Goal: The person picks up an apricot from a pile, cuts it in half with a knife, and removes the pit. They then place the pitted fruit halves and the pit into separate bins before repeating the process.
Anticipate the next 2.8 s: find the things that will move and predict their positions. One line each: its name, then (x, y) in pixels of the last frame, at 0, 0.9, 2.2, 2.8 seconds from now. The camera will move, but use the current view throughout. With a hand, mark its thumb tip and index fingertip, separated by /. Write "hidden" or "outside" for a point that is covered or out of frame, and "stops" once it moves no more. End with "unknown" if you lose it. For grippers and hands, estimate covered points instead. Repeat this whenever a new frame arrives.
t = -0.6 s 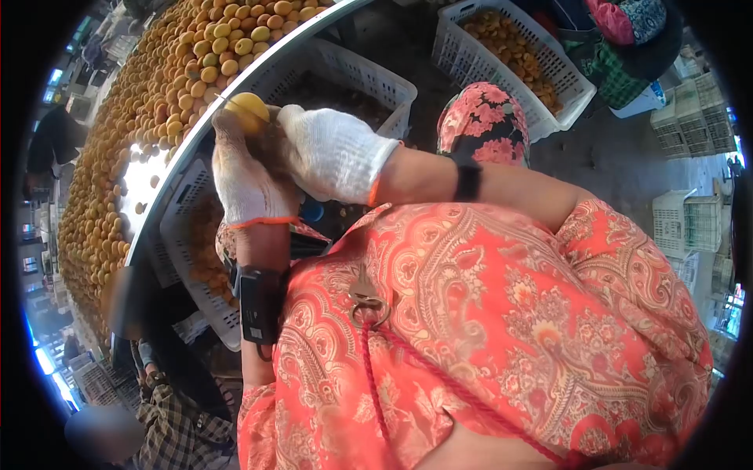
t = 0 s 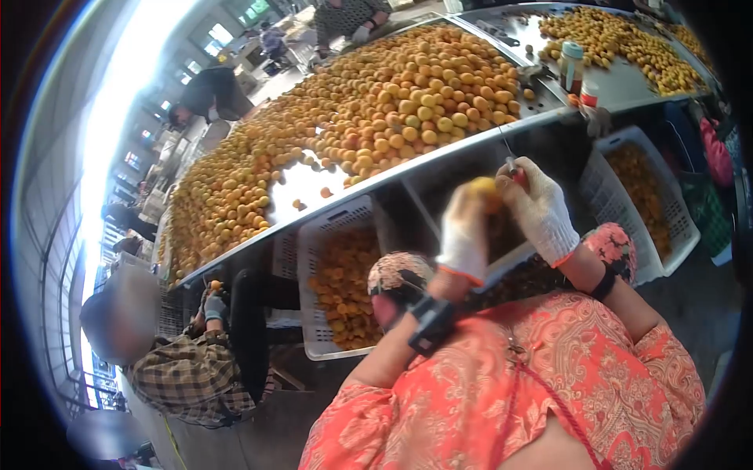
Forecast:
small knife with red handle: (511, 161) (499, 164) (477, 201) (475, 239)
left hand: (471, 186)/(480, 181) (477, 190)/(492, 182) (478, 208)/(507, 215) (492, 228)/(507, 242)
right hand: (501, 183)/(504, 184) (490, 182)/(498, 184) (485, 211)/(493, 208) (486, 239)/(493, 230)

